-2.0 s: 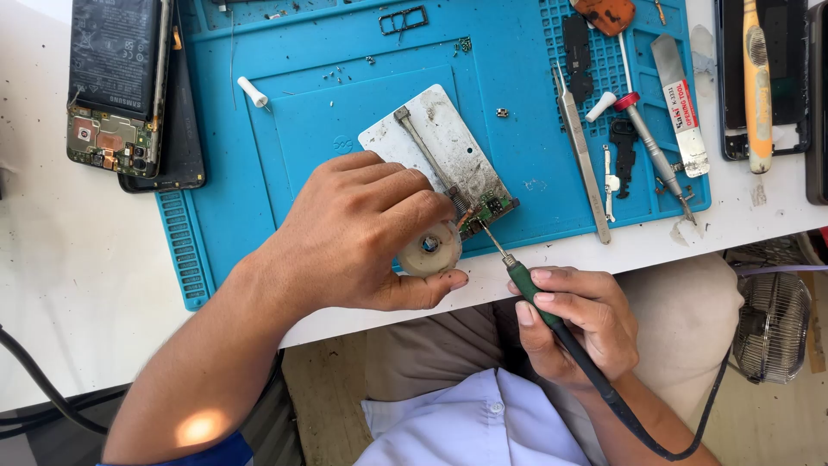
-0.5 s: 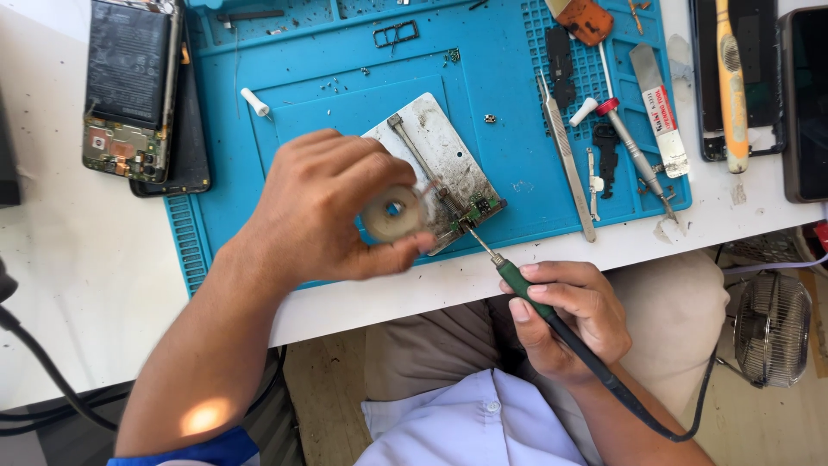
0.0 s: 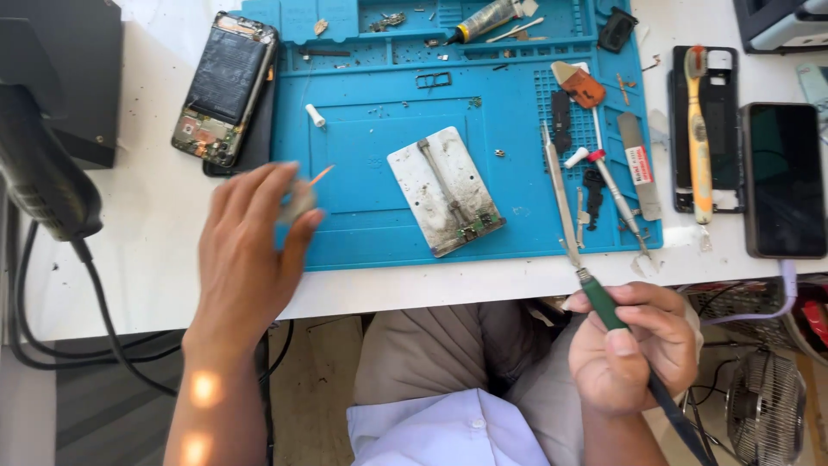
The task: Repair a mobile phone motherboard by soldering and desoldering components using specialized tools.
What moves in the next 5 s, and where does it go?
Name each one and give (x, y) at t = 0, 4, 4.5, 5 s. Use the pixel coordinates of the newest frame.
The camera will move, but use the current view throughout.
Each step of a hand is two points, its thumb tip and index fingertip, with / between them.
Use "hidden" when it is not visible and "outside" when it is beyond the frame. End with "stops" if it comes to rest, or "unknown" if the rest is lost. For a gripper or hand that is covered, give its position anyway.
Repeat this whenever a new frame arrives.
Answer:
right hand: (621, 335)/(624, 315) outside outside outside

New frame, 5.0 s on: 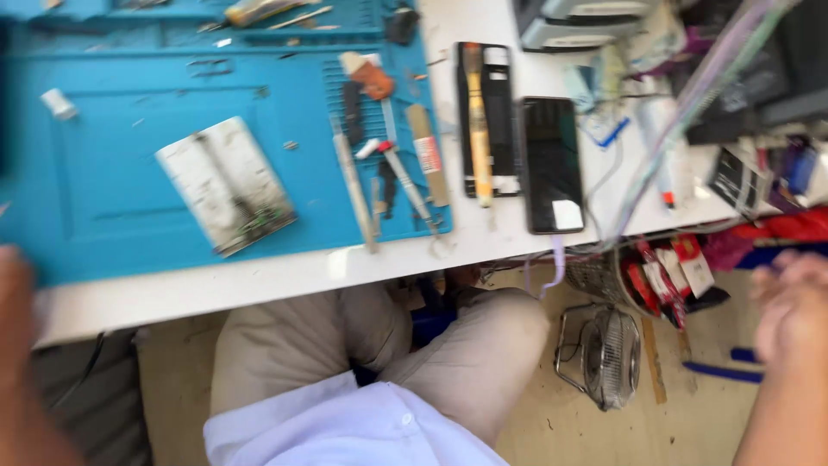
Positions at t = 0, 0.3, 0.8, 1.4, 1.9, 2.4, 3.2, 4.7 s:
tiny metal charging port connector: (290, 145) (290, 145) (290, 145) (290, 145) (290, 145) (290, 145) (290, 145) (323, 155)
right hand: (799, 283)/(797, 266) (594, 347)/(593, 335) (578, 350)/(573, 338) (518, 349)/(571, 344) (496, 343)/(567, 337) (499, 322)/(557, 317) (558, 334)/(562, 324) (340, 154)/(345, 143)

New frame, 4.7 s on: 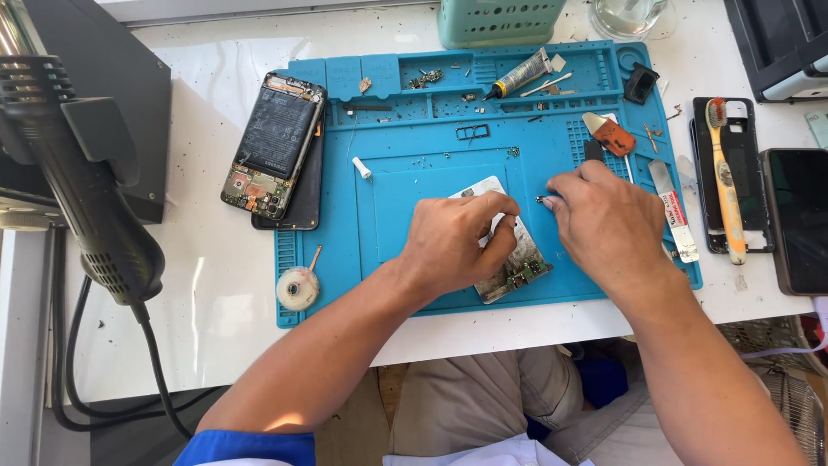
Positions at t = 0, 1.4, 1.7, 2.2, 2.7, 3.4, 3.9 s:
tiny metal charging port connector: (541, 199) hidden hidden (539, 254) (536, 269) (516, 279) (512, 280)
left hand: (506, 213)/(518, 212) (507, 214)/(513, 206) (503, 209)/(511, 199) (495, 195)/(498, 190) (495, 197)/(498, 193) (500, 203)/(503, 198) (500, 204)/(504, 199)
right hand: (557, 198)/(554, 186) (546, 199)/(540, 197) (571, 203)/(567, 193) (548, 254)/(544, 251) (549, 268)/(539, 260) (526, 279)/(520, 270) (522, 280)/(517, 268)

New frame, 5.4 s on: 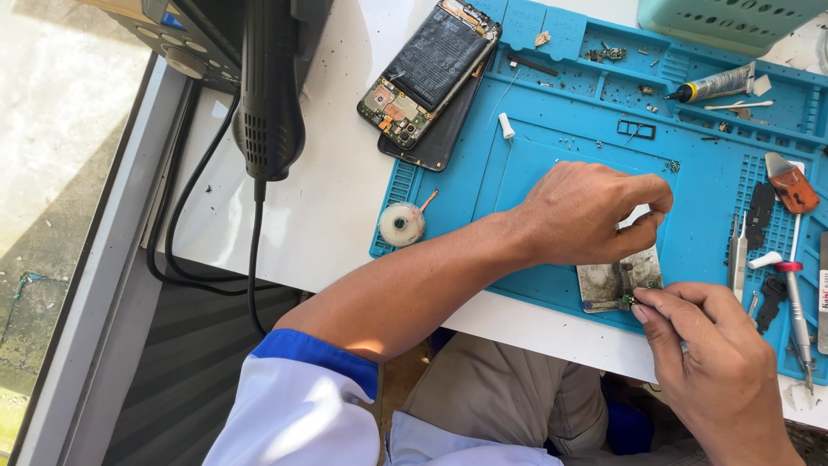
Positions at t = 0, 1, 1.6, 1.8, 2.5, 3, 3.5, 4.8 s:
black hot air gun: (268, 78) (268, 78) (268, 78) (268, 78) (268, 78) (268, 78) (268, 78) (216, 89)
left hand: (651, 216)/(659, 214) (653, 216)/(657, 215) (657, 217)/(662, 213) (657, 217)/(664, 211) (656, 216)/(662, 212) (654, 217)/(662, 210) (648, 210)/(659, 205) (167, 123)/(233, 65)
right hand: (642, 313)/(643, 288) (644, 309)/(642, 288) (643, 309)/(646, 288) (645, 307)/(645, 287) (654, 315)/(663, 290) (685, 358)/(693, 349) (663, 364)/(663, 360) (671, 367)/(666, 362)

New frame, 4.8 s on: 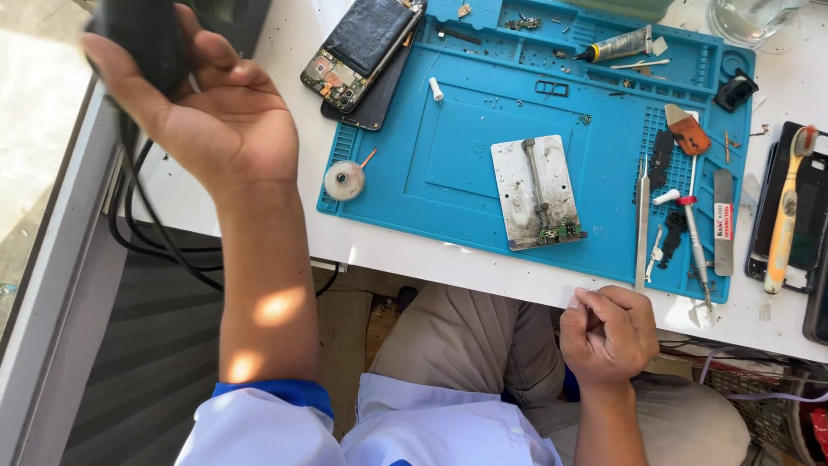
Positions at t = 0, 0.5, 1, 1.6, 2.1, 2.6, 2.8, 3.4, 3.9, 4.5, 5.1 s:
black hot air gun: (145, 39) (253, 96) (356, 149) (281, 279) (305, 275) (281, 243) (285, 251) (298, 253) (319, 258) (282, 197) (396, 54)
metal tweezers: (642, 225) (642, 225) (642, 225) (641, 214) (701, 315) (690, 277) (711, 296) (693, 315) (669, 321) (664, 324) (670, 323)
right hand: (587, 297)/(582, 292) (613, 318)/(615, 313) (701, 307)/(699, 293) (640, 240)/(650, 246) (705, 316)/(714, 314) (713, 270)/(710, 281) (682, 271)/(681, 262) (652, 281)/(660, 267) (644, 292)/(649, 277) (645, 298)/(650, 280) (649, 299)/(654, 279)

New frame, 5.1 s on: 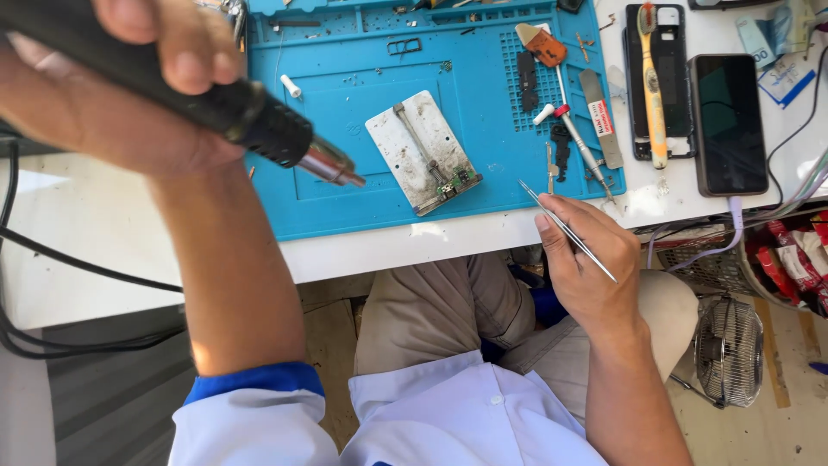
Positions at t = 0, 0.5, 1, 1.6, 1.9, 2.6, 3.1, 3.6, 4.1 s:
black hot air gun: (168, 75) (387, 47) (405, 72) stops
metal tweezers: (569, 232) (548, 244) (521, 252) (507, 253) stops
left hand: outside/(117, 23) outside/(404, 10) (371, 16)/(428, 31) (387, 18)/(436, 42) (379, 16)/(426, 45) (386, 17)/(422, 47) (383, 15)/(421, 42) (377, 13)/(417, 45) (374, 14)/(416, 43)
right hand: (541, 217)/(543, 197) (531, 232)/(538, 224) (507, 238)/(516, 235) (490, 240)/(501, 236) (489, 239)/(500, 235) (487, 239)/(498, 235) (491, 245)/(502, 241) stops

